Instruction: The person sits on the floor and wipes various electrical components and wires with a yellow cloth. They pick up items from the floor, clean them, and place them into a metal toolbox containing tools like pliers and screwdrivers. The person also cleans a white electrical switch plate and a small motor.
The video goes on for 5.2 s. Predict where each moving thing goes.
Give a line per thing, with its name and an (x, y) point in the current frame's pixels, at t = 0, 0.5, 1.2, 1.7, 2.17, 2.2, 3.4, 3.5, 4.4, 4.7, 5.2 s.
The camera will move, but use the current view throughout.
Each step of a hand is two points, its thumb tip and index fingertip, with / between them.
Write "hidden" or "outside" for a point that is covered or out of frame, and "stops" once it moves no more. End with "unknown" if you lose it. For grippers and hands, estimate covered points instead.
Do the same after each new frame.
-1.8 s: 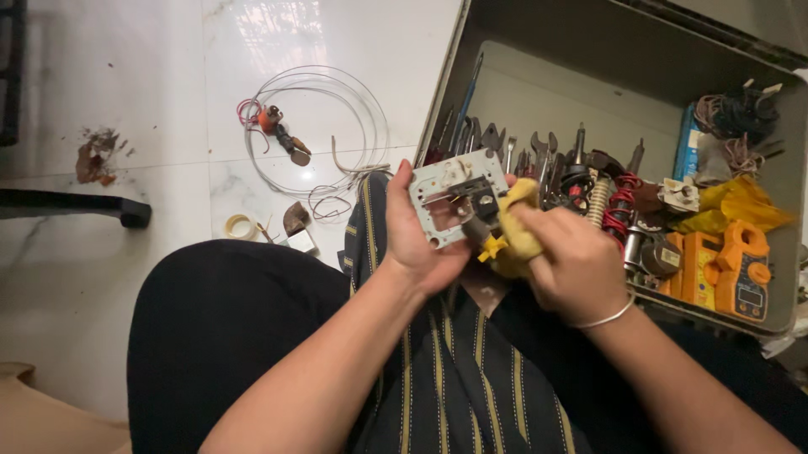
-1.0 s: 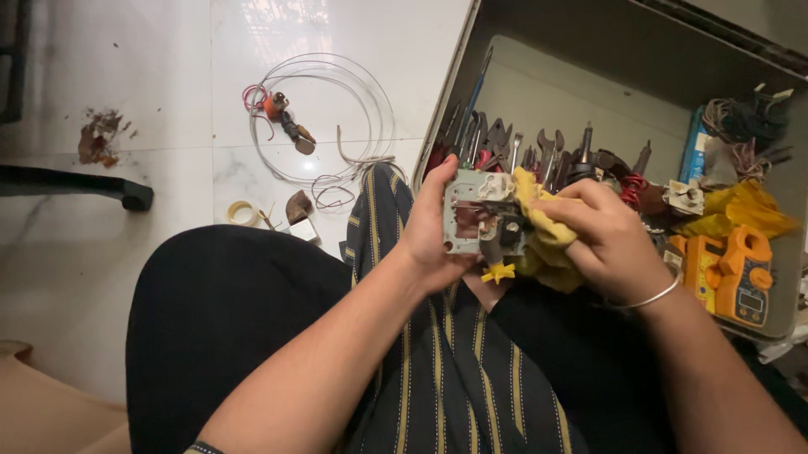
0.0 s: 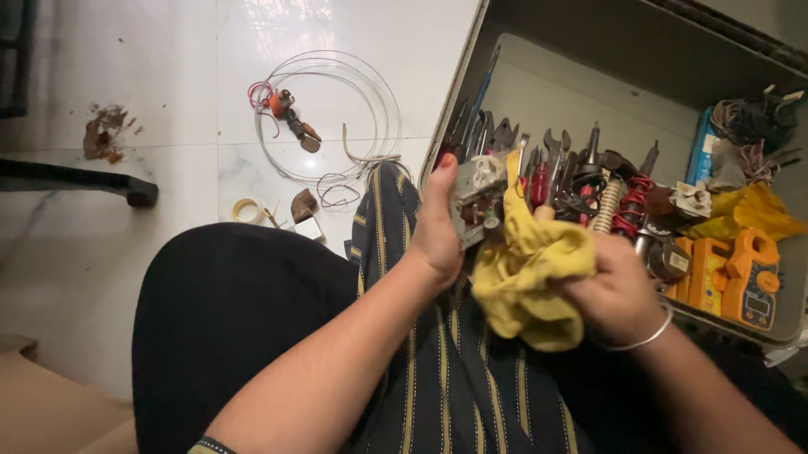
grey metal disc-drive mechanism with green circuit board: (480, 198) (497, 202) (497, 202) (502, 202) (476, 205) (478, 203) (466, 182) (469, 183) (479, 189) (485, 197) (491, 209)
yellow cloth: (530, 275) (509, 270) (513, 271) (498, 284) (498, 293) (500, 293) (567, 243) (584, 237) (525, 342) (514, 325) (514, 325)
small yellow plastic piece: hidden hidden hidden hidden hidden hidden hidden hidden (518, 232) (521, 232) (612, 209)
left hand: (448, 162)/(497, 166) (485, 193)/(516, 190) (486, 187)/(520, 196) (474, 174)/(523, 196) (439, 158)/(507, 173) (436, 158)/(504, 171) (405, 148)/(485, 145) (410, 147)/(498, 146) (417, 144)/(514, 152) (426, 156)/(516, 160) (433, 165)/(515, 169)
right hand: (554, 267)/(540, 235) (526, 269)/(508, 216) (525, 267)/(510, 217) (510, 268)/(484, 207) (506, 294)/(473, 250) (517, 288)/(485, 243) (619, 214)/(616, 199) (657, 203)/(645, 191) (531, 283)/(524, 264) (531, 242)/(519, 239) (519, 250)/(512, 244)

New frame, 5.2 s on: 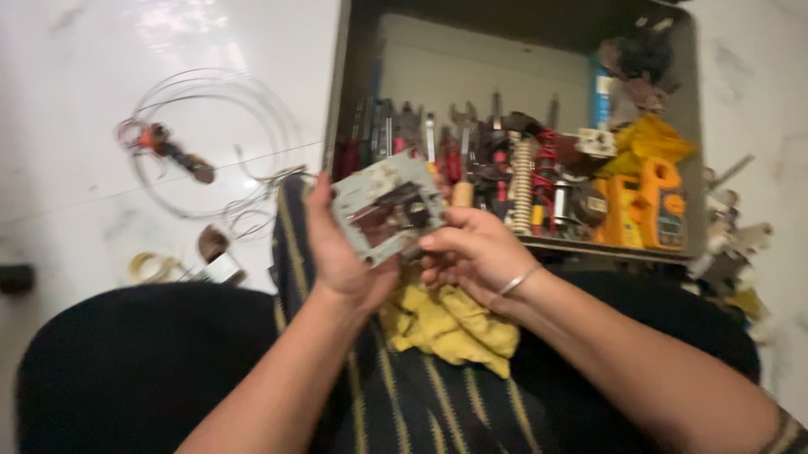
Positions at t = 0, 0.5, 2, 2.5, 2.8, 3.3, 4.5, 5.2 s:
grey metal disc-drive mechanism with green circuit board: (389, 208) (322, 182) (328, 190) (329, 188) (326, 190) (326, 191) (356, 195) (366, 195)
yellow cloth: (448, 327) (448, 327) (448, 327) (448, 327) (448, 327) (448, 327) (448, 327) (435, 224)
small yellow plastic piece: (511, 180) (583, 143) hidden hidden hidden hidden hidden hidden
left hand: (316, 176)/(405, 162) (245, 166)/(326, 130) (252, 172)/(336, 142) (250, 172)/(332, 150) (247, 173)/(334, 149) (248, 174)/(335, 150) (284, 164)/(372, 149) (305, 164)/(385, 153)
right hand: (429, 241)/(423, 236) (568, 164)/(580, 146) (609, 159)/(641, 157) (599, 166)/(629, 163) (593, 178)/(620, 170) (592, 176)/(613, 172) (525, 183)/(530, 182) (470, 223)/(460, 185)

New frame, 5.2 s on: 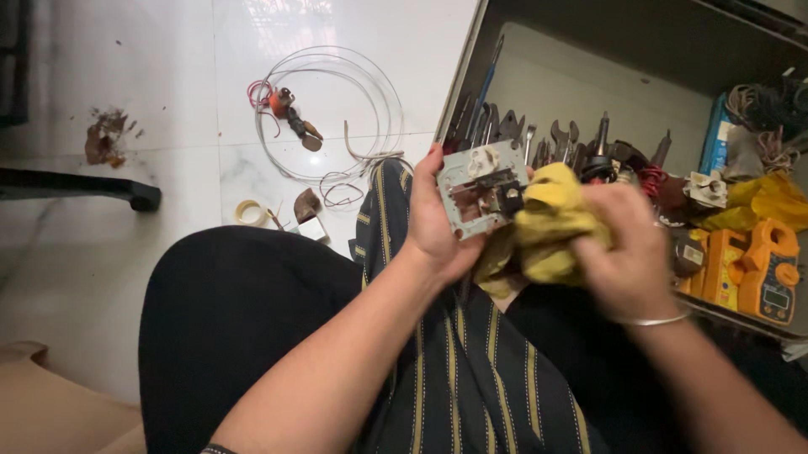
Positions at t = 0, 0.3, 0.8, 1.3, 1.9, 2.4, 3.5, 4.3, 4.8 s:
grey metal disc-drive mechanism with green circuit board: (484, 188) (471, 180) (468, 187) (468, 180) (497, 193) (512, 192) (517, 214) stops
yellow cloth: (545, 230) (502, 234) (512, 234) (512, 261) (490, 292) (501, 310) (639, 223) (600, 257) (594, 258)
left hand: (433, 148)/(512, 151) (424, 160)/(495, 158) (417, 158)/(490, 149) (412, 146)/(492, 143) (458, 168)/(513, 173) (491, 192)/(516, 172) (481, 165)/(527, 177) (485, 167)/(535, 189) (482, 164)/(535, 184)
right hand: (582, 236)/(580, 196) (499, 279)/(494, 238) (509, 263)/(502, 230) (538, 276)/(529, 249) (484, 297)/(492, 243) (499, 290)/(485, 241) (720, 189)/(696, 192) (597, 220)/(600, 219) (572, 267)/(589, 255)

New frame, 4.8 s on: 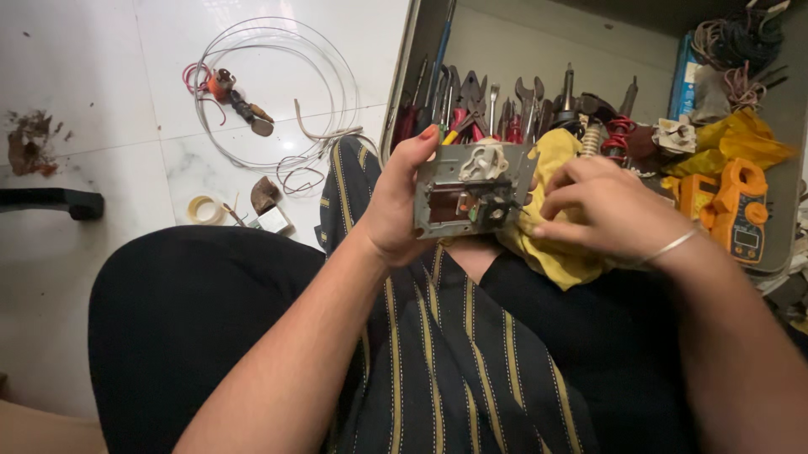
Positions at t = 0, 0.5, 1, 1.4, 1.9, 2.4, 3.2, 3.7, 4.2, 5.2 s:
yellow cloth: (558, 221) (567, 204) (513, 233) (506, 229) (547, 208) (529, 260) stops
left hand: (429, 135)/(488, 150) (425, 131)/(490, 152) (443, 148)/(502, 149) (453, 158)/(500, 147) (426, 134)/(490, 146) (446, 146)/(523, 144) (442, 144)/(517, 147) (445, 148)/(514, 148) (447, 148)/(513, 150) (443, 142)/(512, 142)
right hand: (538, 231)/(555, 217) (631, 149)/(616, 160) (505, 213)/(503, 189) (503, 205)/(505, 186) (584, 151)/(568, 151) (623, 131)/(558, 95) (573, 163)/(575, 137) (573, 150)/(558, 128) (586, 133)/(555, 124) (601, 153)/(622, 109)

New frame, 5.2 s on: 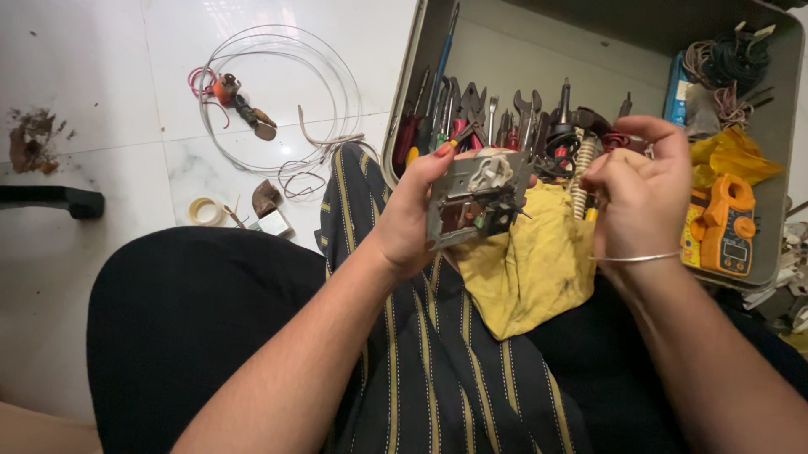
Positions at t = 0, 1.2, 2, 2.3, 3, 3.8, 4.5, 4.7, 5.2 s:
grey metal disc-drive mechanism with green circuit board: (478, 199) (466, 184) (449, 171) (459, 177) (438, 188) (470, 197) (479, 222) (462, 204) (443, 178)
yellow cloth: (526, 267) (526, 267) (495, 257) (504, 253) (492, 212) (559, 190) (516, 177) (521, 213) (471, 305)
left hand: (446, 151)/(513, 152) (413, 125)/(507, 136) (383, 135)/(460, 127) (395, 133)/(466, 130) (400, 118)/(467, 117) (396, 117)/(504, 121) (441, 146)/(484, 132) (419, 133)/(470, 124) (382, 122)/(445, 107)
right hand: (600, 165)/(621, 122) (536, 209)/(540, 185) (512, 230)/(498, 207) (522, 197)/(510, 185) (506, 250)/(502, 221) (593, 159)/(595, 161) (527, 192)/(535, 188) (533, 205)/(537, 197) (498, 243)/(497, 255)

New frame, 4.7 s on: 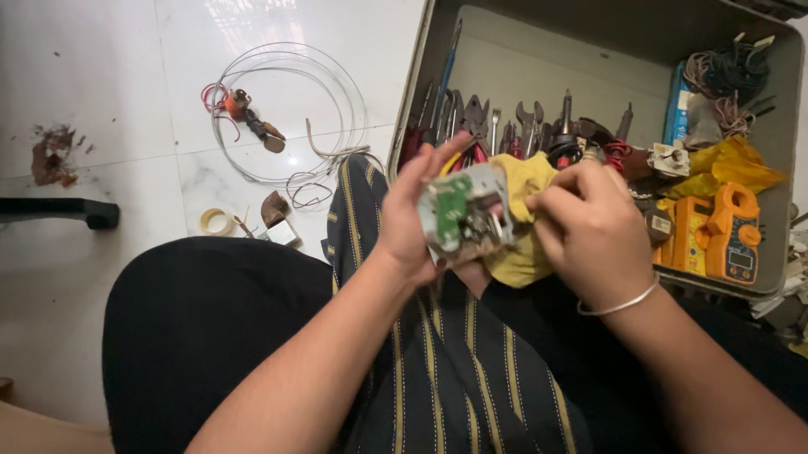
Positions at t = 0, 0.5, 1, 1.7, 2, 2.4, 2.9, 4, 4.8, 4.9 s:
grey metal disc-drive mechanism with green circuit board: (466, 212) (448, 188) (469, 197) (700, 146) (672, 212) (644, 224) (642, 226) hidden (662, 214) (662, 214)
yellow cloth: (524, 221) (478, 308) (478, 308) (478, 308) (478, 308) (478, 308) (478, 308) (478, 308) (478, 308) (466, 292)
left hand: (423, 145)/(473, 135) (388, 135)/(448, 119) (416, 143)/(474, 126) (431, 151)/(468, 149) (431, 150)/(470, 157) (427, 149)/(467, 156) (429, 153)/(467, 159) (510, 189)/(510, 181) (293, 202)/(287, 206) (300, 200)/(293, 207)
right hand: (535, 213)/(539, 205) (502, 250)/(500, 262) (522, 194)/(508, 211) (756, 130)/(747, 119) (709, 182)/(697, 185) (671, 199)/(666, 204) (660, 214)/(669, 200) (588, 182)/(587, 162) (505, 249)/(503, 220) (467, 321)/(450, 256)

